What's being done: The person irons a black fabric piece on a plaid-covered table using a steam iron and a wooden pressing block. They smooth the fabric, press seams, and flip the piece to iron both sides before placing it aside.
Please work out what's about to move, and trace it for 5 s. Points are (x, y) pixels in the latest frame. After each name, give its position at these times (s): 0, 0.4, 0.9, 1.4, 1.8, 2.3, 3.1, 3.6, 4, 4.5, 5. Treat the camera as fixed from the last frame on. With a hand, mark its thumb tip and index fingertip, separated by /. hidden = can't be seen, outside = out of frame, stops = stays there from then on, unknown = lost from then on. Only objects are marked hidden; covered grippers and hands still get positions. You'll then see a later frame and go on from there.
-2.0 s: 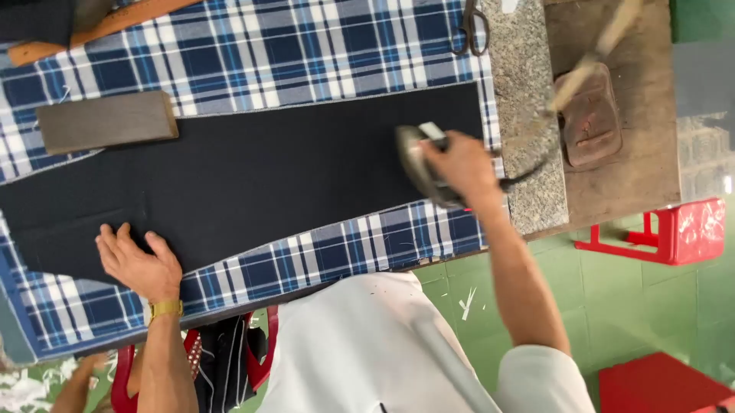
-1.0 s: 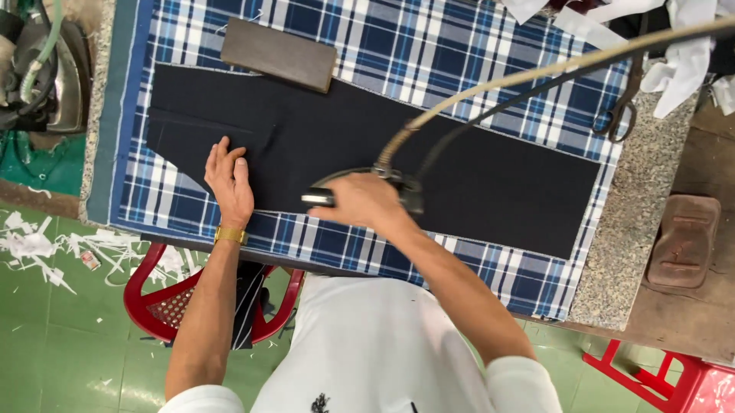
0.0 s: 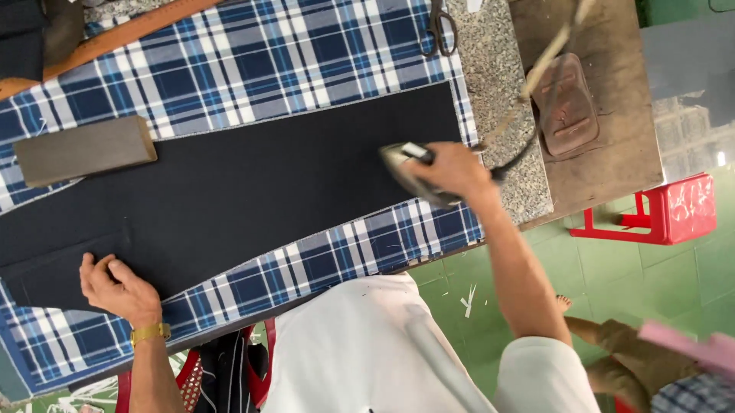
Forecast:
steam iron with black handle: (427, 177) (455, 170) (255, 223) (245, 187) (388, 139) (457, 127) (230, 252) (297, 192) (432, 136) (403, 172) (228, 248)
right hand: (407, 166)/(421, 168) (439, 156)/(454, 155) (198, 256)/(232, 238) (175, 196)/(211, 191) (355, 105)/(381, 121) (446, 88)/(461, 110) (184, 307)/(220, 281) (239, 204)/(270, 193) (418, 102)/(435, 126) (380, 160)/(396, 164) (180, 300)/(212, 268)

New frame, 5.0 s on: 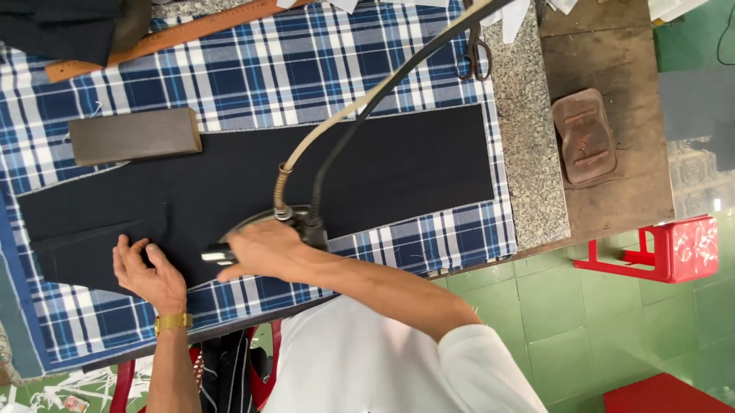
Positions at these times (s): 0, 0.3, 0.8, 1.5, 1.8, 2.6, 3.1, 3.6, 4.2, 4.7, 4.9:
steam iron with black handle: (269, 239) (292, 200) (476, 151) (475, 191) (378, 213) (335, 208) (482, 189) (548, 200) (606, 139) stops
wooden pressing block: (136, 135) (136, 135) (136, 135) (136, 135) (136, 135) (144, 135) (233, 122) (286, 52) stops
left hand: (149, 248)/(145, 239) (153, 248)/(147, 240) (156, 246)/(149, 240) (151, 248)/(143, 241) (149, 245)/(144, 243) (159, 166)/(132, 108) (249, 149)/(239, 98) (347, 114)/(350, 90) (244, 287)/(232, 279) (176, 300)/(169, 292) (171, 299)/(168, 291)
right hand: (220, 284)/(251, 257) (226, 215)/(262, 208) (469, 117)/(478, 140) (461, 176)/(476, 179) (343, 238)/(364, 223) (290, 219)/(311, 208) (472, 169)/(490, 186) (536, 177)/(548, 195) (615, 95)/(618, 102) (519, 167)/(522, 165) (498, 188)/(499, 184)

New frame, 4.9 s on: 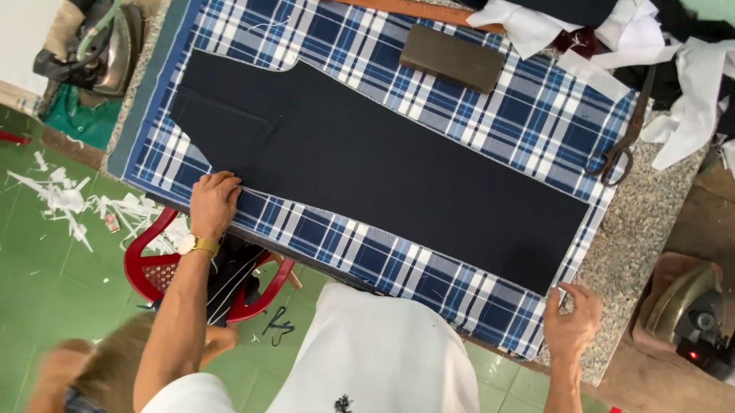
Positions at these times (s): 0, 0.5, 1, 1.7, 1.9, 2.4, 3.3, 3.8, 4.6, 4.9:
black trouser fabric panel: (370, 163) (345, 159) (354, 155) (357, 157) (363, 152) (365, 141) (378, 134) (381, 136) (373, 128) (373, 128)
left hand: (237, 187)/(239, 180) (236, 182)/(236, 180) (230, 156)/(230, 153) (236, 129)/(236, 125) (248, 97)/(246, 92) (266, 58)/(262, 58) (361, 131)/(356, 103) (359, 146)/(355, 119) (366, 152)/(363, 123) (367, 152)/(362, 122)
right hand: (557, 289)/(560, 287) (486, 280)/(486, 273) (498, 285)/(513, 273) (530, 274)/(533, 271) (548, 259)/(550, 255) (573, 207)/(575, 208) (536, 219)/(568, 209) (526, 223)/(561, 216) (532, 210)/(574, 202) (533, 212)/(574, 203)

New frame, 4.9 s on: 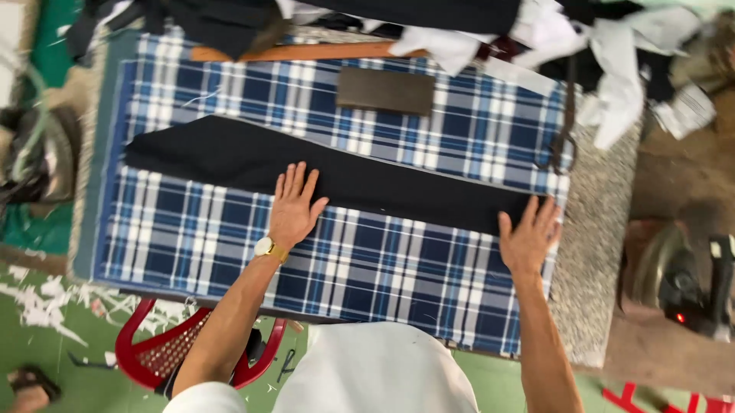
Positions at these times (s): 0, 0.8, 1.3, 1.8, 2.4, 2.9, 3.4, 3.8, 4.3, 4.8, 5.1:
left hand: (329, 198)/(317, 170) (254, 205)/(231, 181) (252, 185)/(228, 162) (297, 167)/(272, 140) (364, 209)/(358, 175) (380, 214)/(376, 178) (376, 207)/(369, 174) (378, 210)/(373, 176) (381, 212)/(375, 176) (382, 213)/(376, 177) (397, 221)/(393, 185)
right hand: (500, 215)/(536, 198) (497, 218)/(532, 201) (490, 216)/(526, 197) (490, 214)/(527, 197) (416, 220)/(439, 190) (406, 215)/(426, 185) (447, 209)/(475, 186) (485, 219)/(519, 204) (491, 211)/(524, 194) (490, 214)/(523, 195) (477, 212)/(507, 191)

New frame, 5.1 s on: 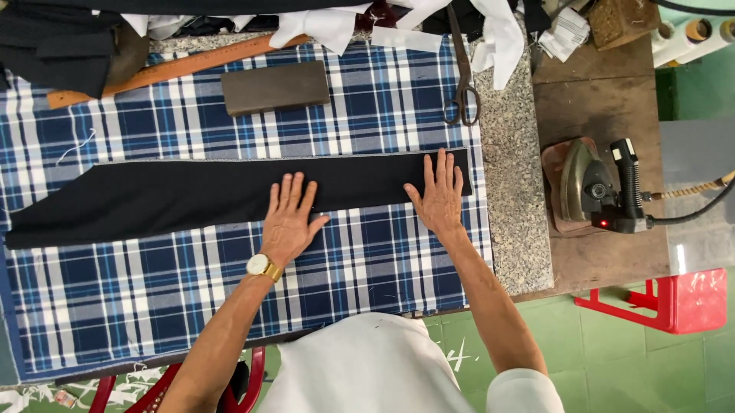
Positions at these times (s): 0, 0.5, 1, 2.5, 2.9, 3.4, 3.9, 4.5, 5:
steam iron with black handle: (599, 187) (599, 187) (599, 187) (430, 186) (393, 192) (495, 197) (375, 204) (373, 205) (472, 199)
left hand: (330, 217)/(315, 183) (347, 217)/(334, 181) (362, 223)/(349, 185) (271, 224)/(247, 207) (291, 202)/(266, 187) (287, 208)/(265, 189) (260, 193)/(262, 186) (251, 188)/(257, 189) (264, 195)/(259, 188)
right hand: (404, 185)/(427, 157) (406, 183)/(428, 154) (488, 177)/(516, 153) (397, 194)/(421, 179) (358, 207)/(379, 193) (471, 196)/(490, 193) (335, 233)/(351, 215) (329, 234)/(342, 220) (446, 202)/(464, 198)

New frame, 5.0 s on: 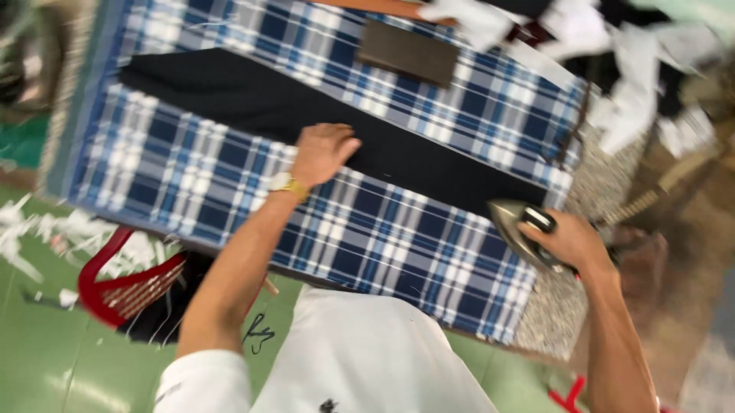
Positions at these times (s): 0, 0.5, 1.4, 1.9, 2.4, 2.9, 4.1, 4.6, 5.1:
steam iron with black handle: (535, 237) (411, 190) (339, 158) (292, 140) (374, 158) (320, 115) (360, 150) (252, 125) (251, 114)
left hand: (358, 141)/(353, 134) (350, 143)/(350, 135) (222, 146)/(218, 122) (222, 144)/(220, 121) (225, 145)/(222, 121) (226, 147)/(222, 120) (226, 147)/(220, 119) (223, 147)/(217, 121) (189, 82)/(173, 55)
right hand: (522, 225)/(537, 231) (387, 184)/(404, 173) (310, 156)/(333, 144) (260, 146)/(285, 131) (357, 150)/(378, 147) (296, 106)/(320, 100) (340, 139)/(370, 147) (218, 129)/(249, 119) (214, 130)/(241, 122)

